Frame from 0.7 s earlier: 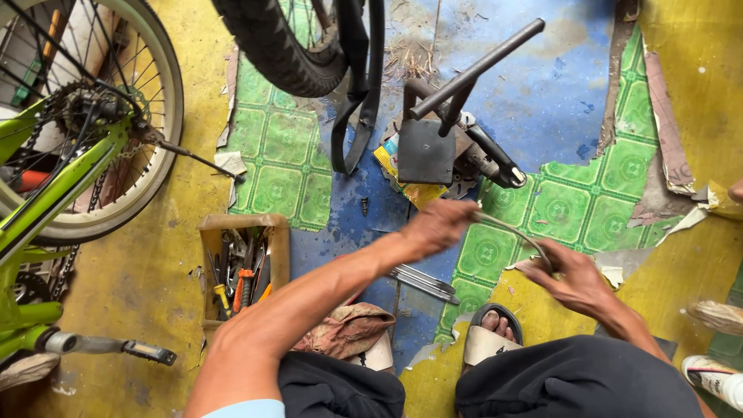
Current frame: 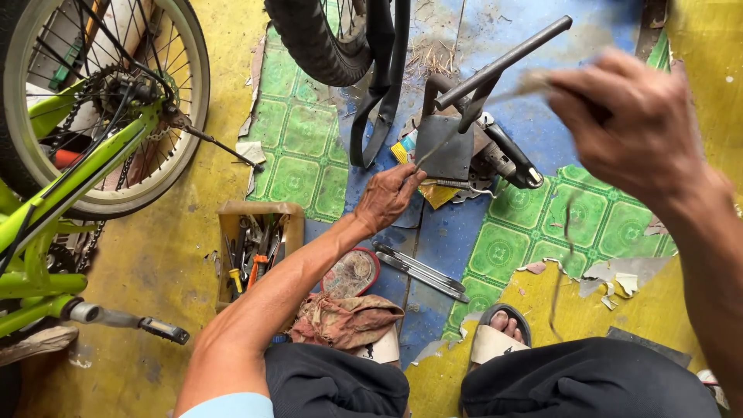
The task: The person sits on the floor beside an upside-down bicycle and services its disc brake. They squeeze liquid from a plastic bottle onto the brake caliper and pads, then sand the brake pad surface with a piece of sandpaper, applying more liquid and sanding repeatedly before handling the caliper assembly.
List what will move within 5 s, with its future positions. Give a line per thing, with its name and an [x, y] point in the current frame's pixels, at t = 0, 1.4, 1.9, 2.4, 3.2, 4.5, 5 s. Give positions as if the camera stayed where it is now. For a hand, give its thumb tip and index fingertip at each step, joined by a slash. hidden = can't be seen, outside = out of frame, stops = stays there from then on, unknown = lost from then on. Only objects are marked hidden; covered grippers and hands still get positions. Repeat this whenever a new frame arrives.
grey power cord with plug: [493, 102] [540, 135] [496, 188] [442, 215] [479, 108] [528, 153] [494, 165]
left hand: [423, 174]/[417, 174] [413, 140]/[406, 158] [488, 239]/[486, 224] [410, 147]/[385, 177] [433, 156]/[428, 152] [404, 269]/[399, 245] [428, 255]/[427, 216]
right hand: [546, 103]/[546, 88] [595, 213]/[593, 211] [508, 247]/[520, 252] [565, 298]/[562, 295] [517, 25]/[513, 24] [572, 139]/[560, 93] [546, 172]/[544, 160]

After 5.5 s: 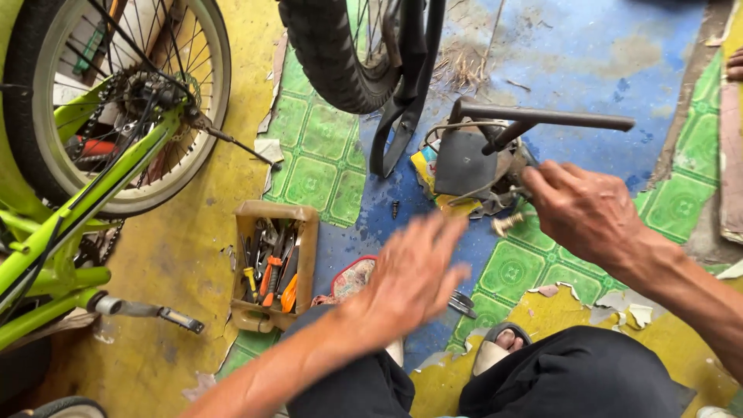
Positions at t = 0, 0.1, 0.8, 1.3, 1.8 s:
black metal tire patch press with T-handle: [476, 160] [476, 160] [471, 171] [523, 298] outside
grey power cord with plug: [493, 188] [515, 199] [469, 211] [502, 377] outside
left hand: [460, 262]/[457, 208] [470, 211]/[470, 156] [397, 255]/[385, 191] outside unknown
right hand: [548, 194]/[537, 182] [531, 185]/[524, 166] [500, 163]/[493, 154] [614, 366]/[623, 356] outside

